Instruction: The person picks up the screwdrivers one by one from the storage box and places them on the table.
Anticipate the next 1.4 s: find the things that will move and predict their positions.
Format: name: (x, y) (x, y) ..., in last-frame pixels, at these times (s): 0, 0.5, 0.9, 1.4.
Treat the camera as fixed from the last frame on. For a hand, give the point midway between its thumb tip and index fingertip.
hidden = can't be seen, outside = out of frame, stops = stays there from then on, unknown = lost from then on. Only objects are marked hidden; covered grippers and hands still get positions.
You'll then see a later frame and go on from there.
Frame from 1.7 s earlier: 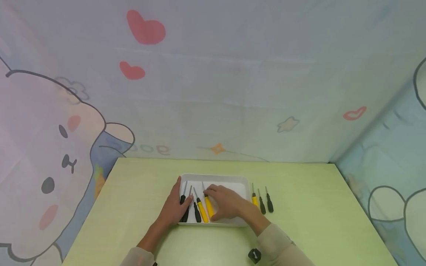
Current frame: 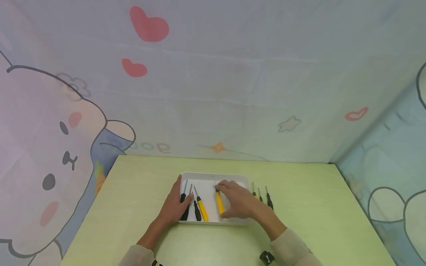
yellow-handled screwdriver: (219, 198) (221, 196) (225, 194) (229, 192)
right hand: (216, 197) (219, 195) (221, 193) (226, 191)

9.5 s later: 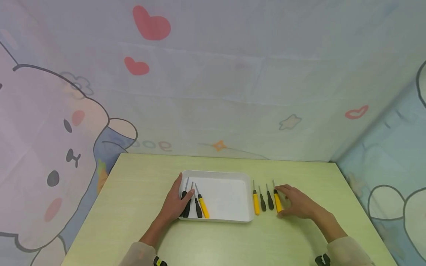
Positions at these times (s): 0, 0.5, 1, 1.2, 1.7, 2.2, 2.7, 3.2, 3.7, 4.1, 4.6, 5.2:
right hand: (270, 196) (268, 192) (263, 190) (260, 189) (254, 188) (248, 186) (246, 183) (242, 182) stops

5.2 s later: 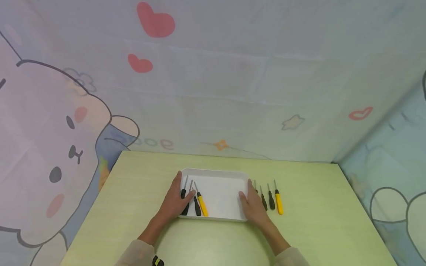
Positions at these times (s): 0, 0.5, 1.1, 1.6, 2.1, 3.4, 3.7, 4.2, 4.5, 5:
left hand: (187, 178) (191, 177) (195, 180) (198, 184) (201, 189) (202, 199) stops

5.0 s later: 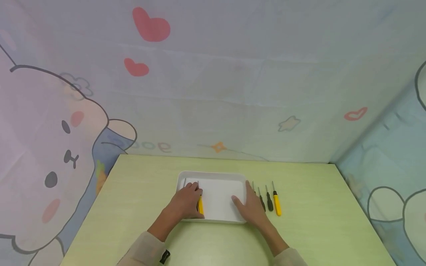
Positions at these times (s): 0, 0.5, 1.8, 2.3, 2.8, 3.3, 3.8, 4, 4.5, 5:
yellow-handled screwdriver: (200, 201) (201, 201) (195, 190) (194, 190) (189, 188) (184, 189) (180, 187) (179, 186) (174, 186) (171, 186)
left hand: (201, 202) (202, 201) (198, 189) (196, 190) (191, 188) (187, 188) (184, 186) (182, 185) (178, 185) (175, 186)

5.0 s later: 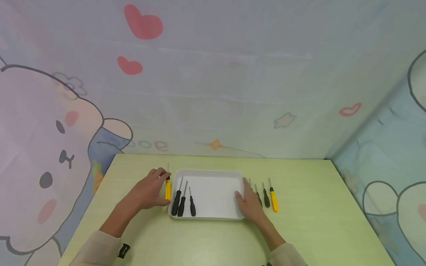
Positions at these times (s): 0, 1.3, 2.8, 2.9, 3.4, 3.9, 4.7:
left hand: (172, 185) (171, 193) (169, 191) (169, 189) (172, 180) (180, 180) (188, 188)

